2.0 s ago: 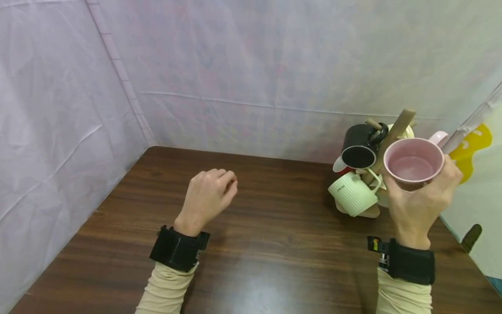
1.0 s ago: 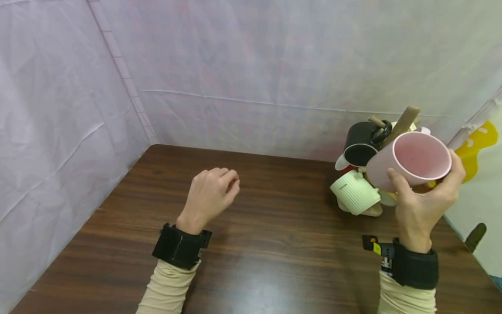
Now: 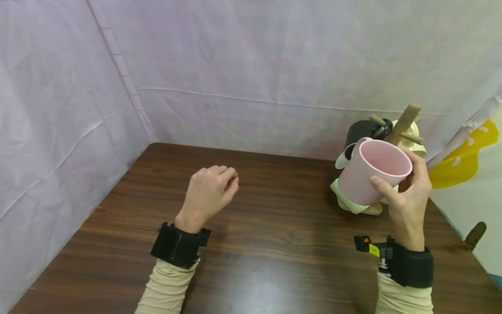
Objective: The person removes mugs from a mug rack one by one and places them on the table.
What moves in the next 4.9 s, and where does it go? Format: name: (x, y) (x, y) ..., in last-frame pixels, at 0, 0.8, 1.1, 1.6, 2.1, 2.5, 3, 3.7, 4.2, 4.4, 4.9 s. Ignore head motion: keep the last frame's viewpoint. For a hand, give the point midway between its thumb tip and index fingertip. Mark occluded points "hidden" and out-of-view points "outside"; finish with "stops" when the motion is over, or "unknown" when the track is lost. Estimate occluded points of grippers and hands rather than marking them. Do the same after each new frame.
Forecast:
pink mug: (373, 171) (345, 182) (337, 188) (321, 196) (306, 205) (300, 210) (292, 216) (281, 226) (286, 227) (287, 228) (292, 230)
left hand: (233, 179) (235, 180) (238, 181) (240, 181) (244, 179) (251, 184) (258, 190) (258, 198) (261, 208) (262, 211) (268, 215)
right hand: (381, 163) (354, 176) (345, 181) (328, 188) (311, 197) (304, 202) (294, 207) (282, 218) (286, 217) (288, 218) (293, 221)

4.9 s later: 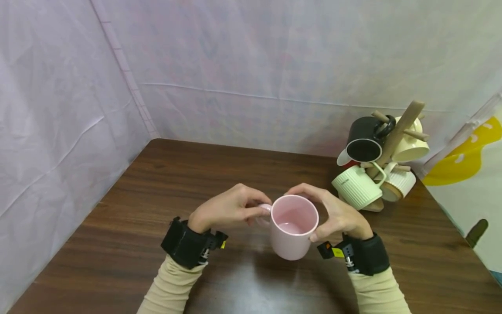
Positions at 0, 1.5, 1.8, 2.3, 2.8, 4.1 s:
pink mug: (293, 226) (281, 192) (275, 183) (263, 169) (254, 167) (208, 162)
left hand: (270, 211) (255, 190) (250, 182) (240, 171) (233, 169) (191, 165)
right hand: (295, 217) (319, 179) stops

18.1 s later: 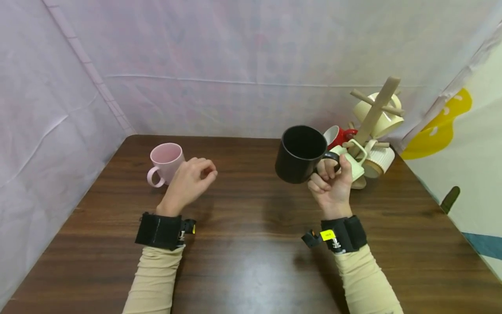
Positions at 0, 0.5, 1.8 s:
black mug: (300, 154) (293, 157) (272, 167)
left hand: (213, 174) (216, 172) (242, 178)
right hand: (335, 168) (328, 169) (309, 175)

